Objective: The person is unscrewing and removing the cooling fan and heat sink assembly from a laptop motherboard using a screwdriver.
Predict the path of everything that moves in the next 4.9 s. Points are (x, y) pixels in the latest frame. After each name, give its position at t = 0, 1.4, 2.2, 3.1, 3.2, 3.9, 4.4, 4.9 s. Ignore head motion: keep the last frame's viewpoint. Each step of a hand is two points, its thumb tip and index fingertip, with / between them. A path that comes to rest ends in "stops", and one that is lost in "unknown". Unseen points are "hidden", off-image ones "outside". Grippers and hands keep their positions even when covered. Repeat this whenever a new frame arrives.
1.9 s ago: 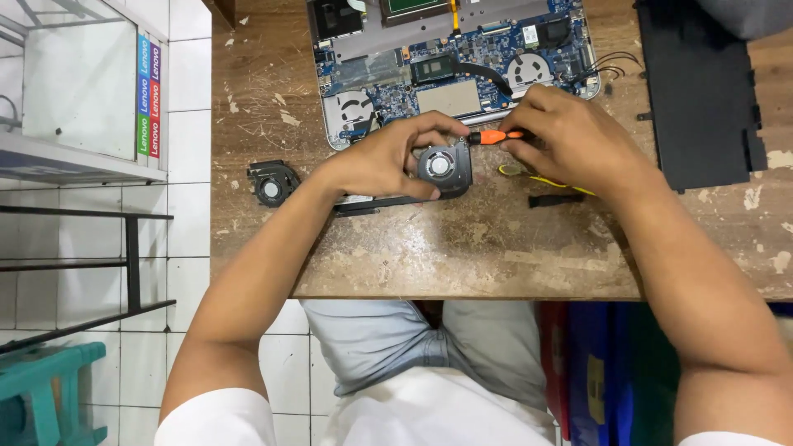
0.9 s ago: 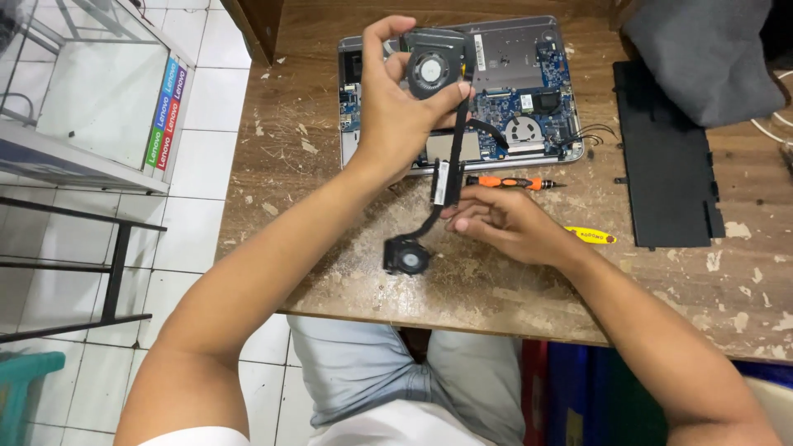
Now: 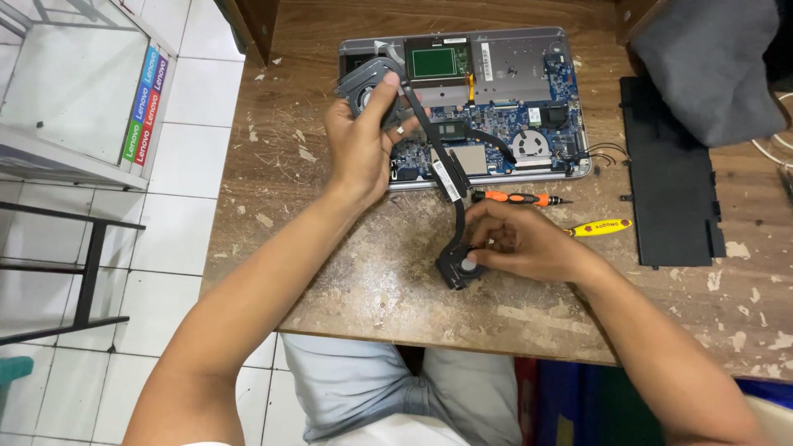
black dual-fan heat sink assembly: (447, 178) (416, 169) (407, 171) (402, 175) (404, 176) (411, 179) (417, 183) (413, 189)
left hand: (395, 81)/(399, 89) (304, 170)/(315, 162) (298, 158)/(305, 157) (308, 167)/(310, 166) (310, 166)/(313, 167) (324, 187)/(322, 176) (338, 195)/(328, 182) (340, 204)/(329, 174)
right hand: (470, 261)/(463, 235) (510, 189)/(510, 178) (501, 207)/(500, 190) (498, 203)/(491, 190) (499, 203)/(491, 190) (483, 219)/(494, 187) stops

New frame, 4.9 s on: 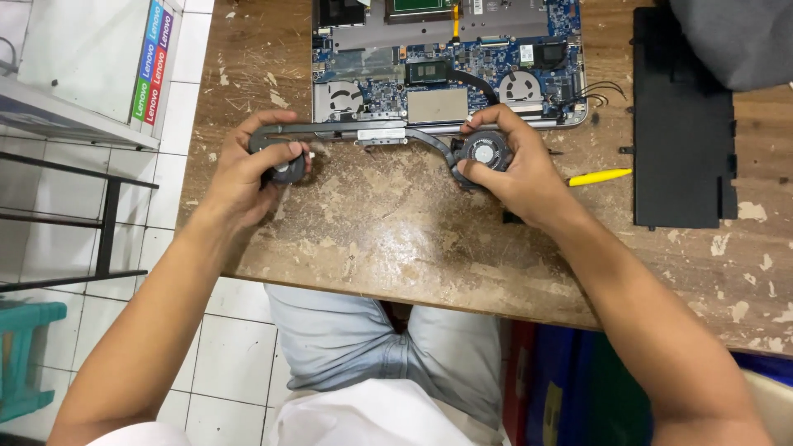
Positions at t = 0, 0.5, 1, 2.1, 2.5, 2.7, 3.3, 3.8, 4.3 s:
black dual-fan heat sink assembly: (382, 133) (375, 163) (375, 158) (371, 153) (376, 150) (371, 149) (374, 148) (375, 156) (372, 160)
orange and black screwdriver: (512, 146) (512, 146) (512, 146) (502, 147) (499, 142) (509, 117) (525, 114) (535, 121) (531, 130)
left hand: (303, 147)/(294, 116) (307, 176)/(307, 158) (337, 154)/(341, 135) (458, 211)/(449, 151) (452, 203)/(437, 170) (452, 209)/(440, 166) (452, 211)/(471, 110) (452, 209)/(472, 155) (466, 163)/(469, 171)
right hand: (462, 170)/(469, 131) (451, 199)/(445, 165) (461, 189)/(452, 153) (507, 152)/(509, 137) (504, 150)/(509, 133) (504, 132)/(521, 117) (506, 130)/(554, 61) (507, 127)/(565, 58) (492, 134)/(536, 74)

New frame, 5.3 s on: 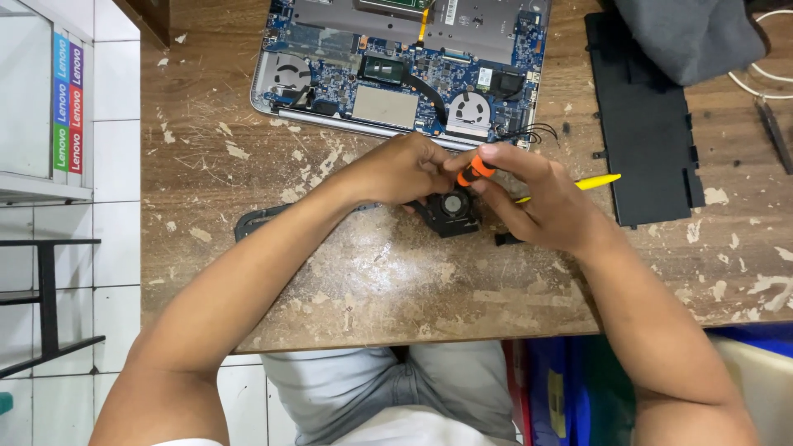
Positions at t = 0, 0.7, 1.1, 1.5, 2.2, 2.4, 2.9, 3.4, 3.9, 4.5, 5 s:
orange and black screwdriver: (475, 171) (478, 157) (480, 156) (482, 152) (480, 158) (482, 158) (488, 157) (488, 157) (484, 163) (492, 162) (494, 163)
right hand: (468, 187)/(478, 148) (474, 177)/(489, 129) (476, 170)/(492, 113) (482, 170)/(499, 109) (471, 179)/(486, 123) (482, 175)/(494, 114) (485, 172)/(503, 113) (484, 172)/(501, 113) (475, 178)/(489, 127) (482, 176)/(497, 119) (495, 176)/(503, 127)

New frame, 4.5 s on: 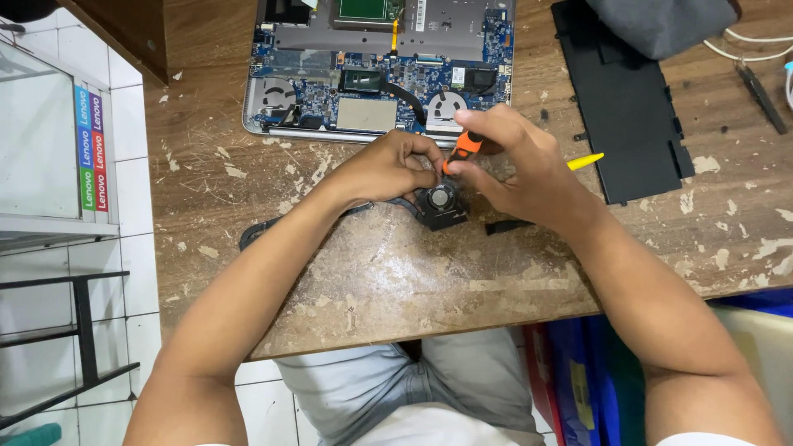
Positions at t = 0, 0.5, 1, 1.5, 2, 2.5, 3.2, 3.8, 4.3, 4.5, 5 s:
orange and black screwdriver: (461, 151) (463, 152) (471, 144) (485, 135) (477, 138) (477, 140) (492, 128) (501, 118) (517, 106) (516, 103) (522, 99)
left hand: (438, 180)/(446, 175) (436, 178)/(447, 174) (435, 179)/(445, 173) (431, 180)/(444, 172) (436, 176)/(445, 173) (433, 175)/(438, 171) (425, 181)/(434, 177) (439, 180)/(438, 166) (443, 171)/(440, 156) (446, 170)/(440, 158) (451, 164)/(449, 162)
right hand: (455, 166)/(459, 110) (468, 165)/(465, 116) (467, 159)/(470, 98) (477, 149)/(491, 90) (470, 154)/(481, 94) (468, 153)/(477, 96) (483, 139)/(509, 76) (484, 137)/(522, 70) (500, 114)/(547, 49) (502, 110)/(543, 51) (509, 104)/(547, 45)

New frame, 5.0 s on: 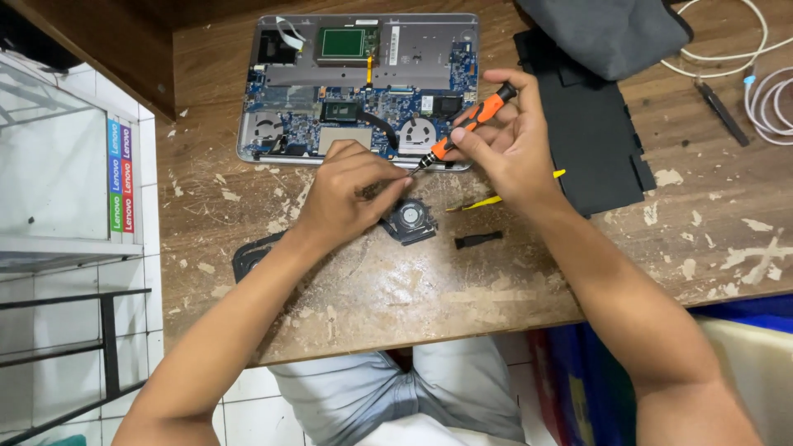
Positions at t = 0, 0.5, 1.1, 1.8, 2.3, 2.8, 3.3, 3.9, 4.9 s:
black dual-fan heat sink assembly: (327, 223) (327, 223) (327, 223) (327, 223) (330, 221) (320, 218) (309, 221) (307, 209) (313, 212)
orange and black screwdriver: (467, 126) (539, 110) (597, 122) (586, 128) (541, 136) (475, 152) (432, 140) (430, 130) (404, 157)
left hand: (410, 185)/(408, 183) (460, 184)/(444, 195) (504, 153)/(477, 171) (468, 170)/(482, 160) (423, 260)/(396, 182) (406, 245)/(395, 199) (386, 257)/(389, 202) (383, 244)/(384, 193) (373, 225)/(372, 205)
right hand: (455, 132)/(484, 80) (517, 112)/(548, 51) (581, 115)/(618, 84) (572, 114)/(615, 81) (532, 124)/(567, 84) (467, 152)/(510, 93) (430, 143)/(468, 74) (430, 135)/(466, 75) (404, 166)/(419, 112)

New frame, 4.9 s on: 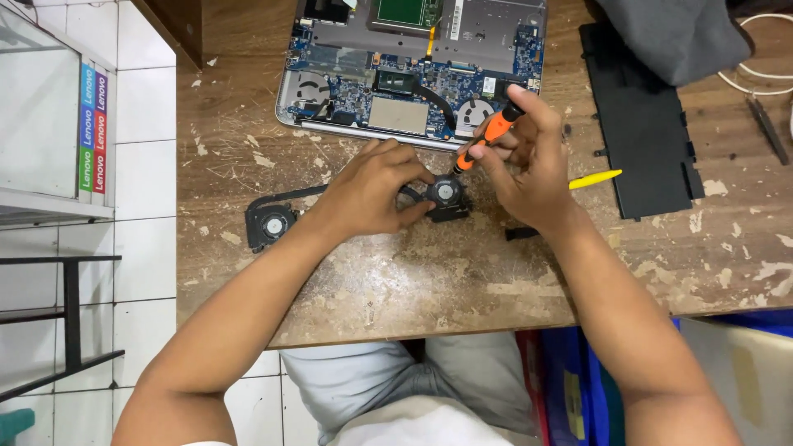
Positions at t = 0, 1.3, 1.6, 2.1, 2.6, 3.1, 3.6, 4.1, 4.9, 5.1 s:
orange and black screwdriver: (486, 139) (438, 156) (436, 155) (437, 151) (432, 162) (432, 160) (438, 158) (467, 149) (479, 150) (477, 152)
left hand: (426, 208)/(428, 187) (423, 208)/(420, 185) (426, 206)/(419, 186) (426, 205)/(418, 184) (424, 209)/(415, 184) (425, 209)/(417, 186) (427, 206)/(419, 181) (419, 192)/(418, 186) (419, 171)/(415, 177) (422, 177)/(420, 183)
right hand: (479, 148)/(518, 91) (428, 167)/(438, 118) (425, 170)/(432, 124) (430, 171)/(432, 115) (427, 181)/(423, 125) (431, 179)/(425, 128) (434, 174)/(426, 127) (458, 162)/(469, 107) (468, 158)/(481, 100) (466, 160)/(479, 103)

